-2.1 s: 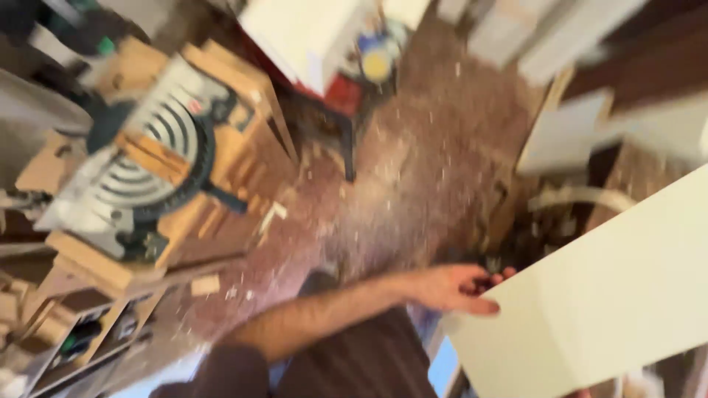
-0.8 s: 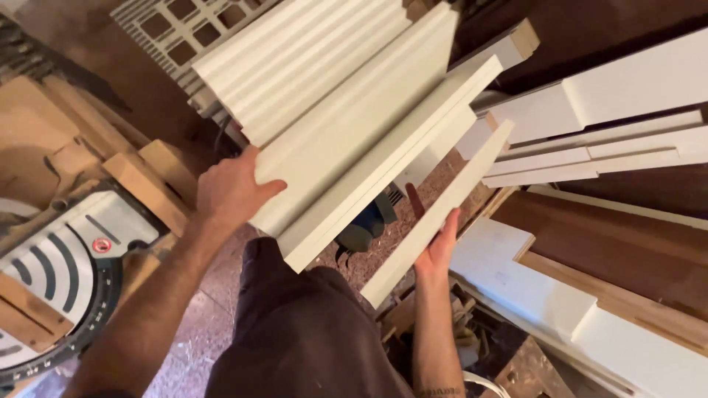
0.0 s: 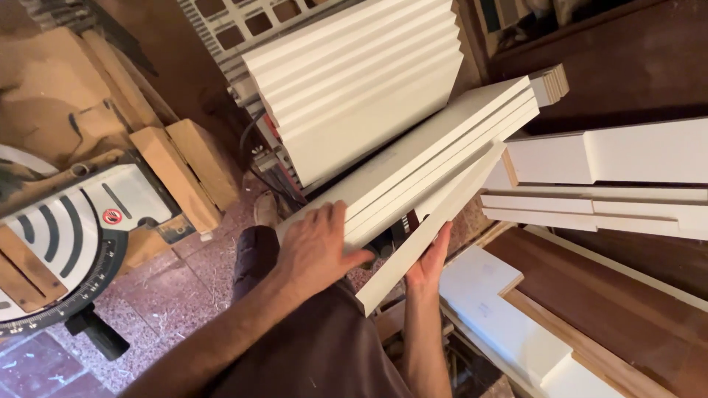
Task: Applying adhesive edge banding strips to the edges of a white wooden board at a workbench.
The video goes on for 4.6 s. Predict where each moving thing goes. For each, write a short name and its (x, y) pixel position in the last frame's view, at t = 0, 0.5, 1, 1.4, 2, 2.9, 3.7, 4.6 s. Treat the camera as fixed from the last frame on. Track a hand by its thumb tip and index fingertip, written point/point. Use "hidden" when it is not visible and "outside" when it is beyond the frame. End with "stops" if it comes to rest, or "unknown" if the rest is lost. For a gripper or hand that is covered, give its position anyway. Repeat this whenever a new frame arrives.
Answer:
white board: (434, 226) (457, 235) (493, 277) (484, 275) (533, 244) (498, 275) (505, 281) (498, 276)
long white board: (404, 157) (406, 163) (432, 165) (444, 159) (411, 178) stops
small stack of long white boards: (418, 175) (420, 174) (443, 179) (453, 173) (420, 194) stops
large stack of white boards: (356, 83) (356, 83) (356, 83) (356, 83) (357, 97) (365, 94) (382, 102) (388, 111)
left hand: (369, 249)/(342, 209) (395, 207)/(404, 163) (422, 215)/(427, 176) (432, 226)/(428, 169) (331, 158)/(290, 107) (328, 148)/(316, 41) (347, 174)/(345, 106) (373, 177)/(346, 105)
right hand: (451, 220)/(415, 215) (476, 226)/(441, 214) (509, 274)/(480, 261) (507, 267)/(474, 254) (535, 259)/(509, 245) (507, 281)/(486, 266) (520, 286)/(489, 269) (508, 281)/(490, 266)

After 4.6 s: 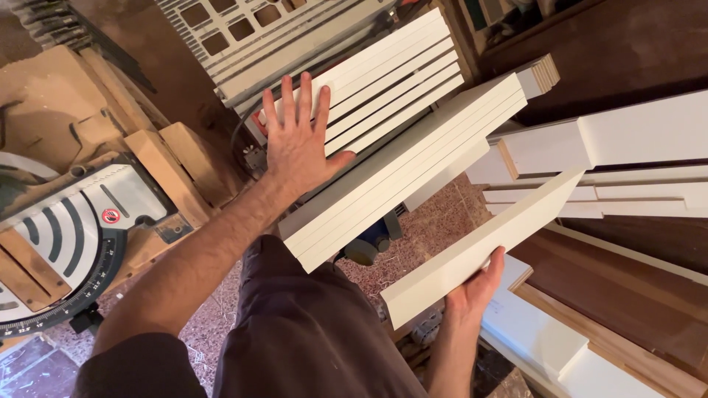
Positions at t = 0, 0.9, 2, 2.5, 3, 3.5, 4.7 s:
white board: (489, 243) (494, 215) outside (355, 29) (352, 49) (353, 45) (352, 55)
blue and grey respirator mask: (371, 240) (371, 240) hidden hidden hidden hidden (206, 247)
left hand: (357, 154)/(326, 85) (318, 82)/(300, 60) (322, 18)/outside (324, 45)/(328, 38) (322, 49)/(309, 63) (316, 48)/(311, 52) (175, 352)/(121, 314)
right hand: (499, 246)/(480, 234) (503, 219)/(477, 209) (465, 179)/(460, 174) (477, 201)/(474, 196) (470, 207)/(465, 201) (443, 215)/(445, 209) (243, 351)/(261, 296)

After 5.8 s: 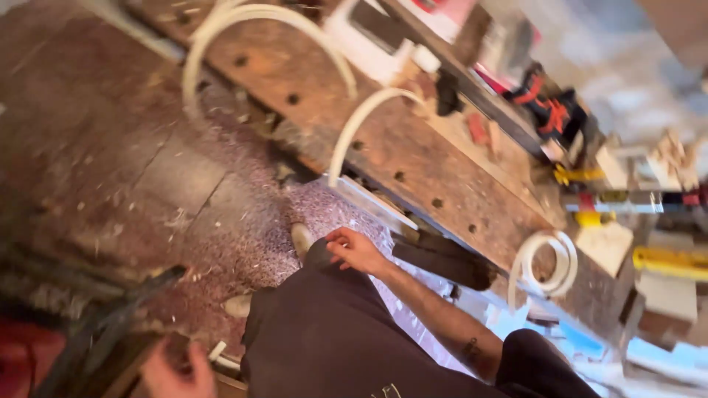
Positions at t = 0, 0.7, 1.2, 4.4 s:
left hand: (195, 343)/(166, 338) (147, 288)/(159, 295) outside outside
right hand: (330, 246)/(327, 242) (240, 123)/(248, 138) outside/(3, 109) outside

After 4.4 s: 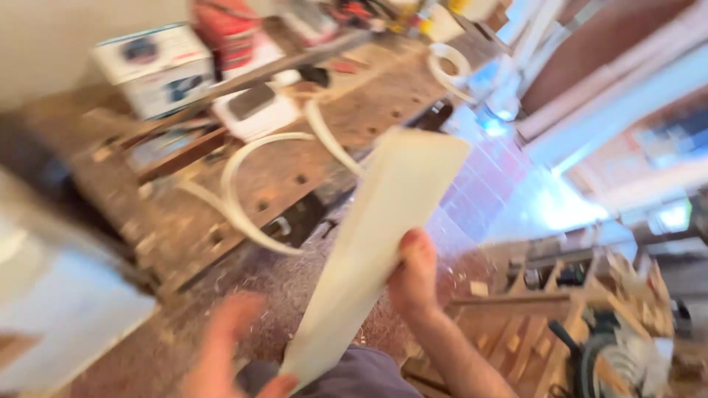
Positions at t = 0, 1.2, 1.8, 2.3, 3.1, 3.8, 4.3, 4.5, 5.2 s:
white board: (371, 249) (386, 81) stops
roll of white edge banding: (449, 66) (449, 66) (439, 34) (439, 41) (441, 34) stops
left hand: (249, 343)/(254, 307) (380, 67)/(370, 76) (388, 48)/(377, 45) (417, 42)/(420, 45) (407, 42)/(404, 46) (338, 112)/(330, 118) (342, 105)/(340, 112) (344, 104)/(342, 110) (345, 100)/(342, 107)
right hand: (411, 237)/(382, 224) (449, 74)/(451, 71) (428, 46)/(425, 50) (431, 55)/(434, 46) (424, 43)/(419, 46) (414, 58)/(415, 60) (415, 58)/(417, 59) (414, 61)/(416, 62) (414, 59)/(415, 54)

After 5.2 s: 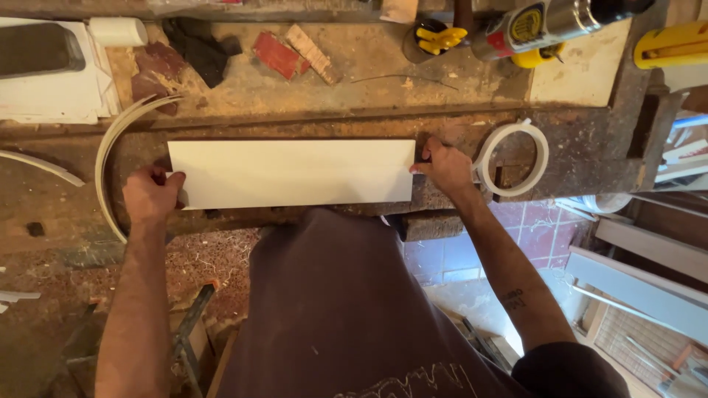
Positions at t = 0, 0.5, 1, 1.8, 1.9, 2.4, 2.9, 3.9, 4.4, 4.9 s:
white edge banding strip: hidden hidden (308, 108) (337, 109) stops
left hand: (179, 176)/(167, 182) (432, 188)/(425, 191) (471, 168)/(470, 168) (393, 175)/(392, 174) (339, 175)/(342, 172) (178, 177)/(169, 178) (173, 176)/(166, 172) (176, 176)/(170, 173) (425, 203)/(420, 198) (414, 183)/(417, 184)
right hand: (409, 169)/(427, 158) (446, 189)/(448, 182) (488, 165)/(493, 159) (416, 180)/(417, 160) (406, 188)/(406, 176) (408, 183)/(412, 176) (415, 174)/(420, 173) (415, 167)/(430, 161) (430, 204)/(431, 199) (427, 182)/(430, 176)

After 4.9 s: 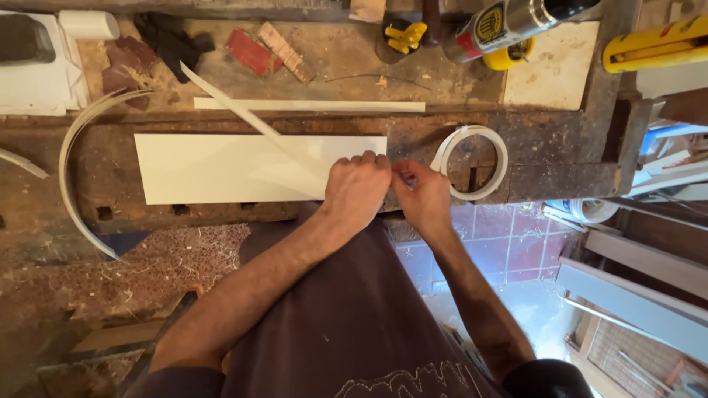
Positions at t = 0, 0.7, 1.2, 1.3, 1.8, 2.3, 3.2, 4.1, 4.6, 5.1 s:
roll of white edge banding: (472, 163) (472, 163) (445, 153) (437, 148) (527, 163) (535, 151) (522, 161) stops
white edge banding strip: (271, 133) (308, 94) stops
left hand: (373, 175)/(376, 176) (401, 162)/(401, 154) (259, 151)/(258, 138) (225, 151)/(222, 140) (176, 158)/(185, 161) (114, 191)/(114, 191) (138, 171)/(131, 165) (137, 173)/(133, 164) (369, 180)/(367, 183) (375, 158)/(377, 152)
right hand: (388, 175)/(391, 170) (401, 163)/(410, 157) (402, 166)/(435, 123) (406, 178)/(435, 145) (519, 170)/(519, 140) (526, 157)/(529, 138) (351, 171)/(357, 176) (382, 171)/(401, 163) (387, 182)/(386, 175) (400, 152)/(400, 147)

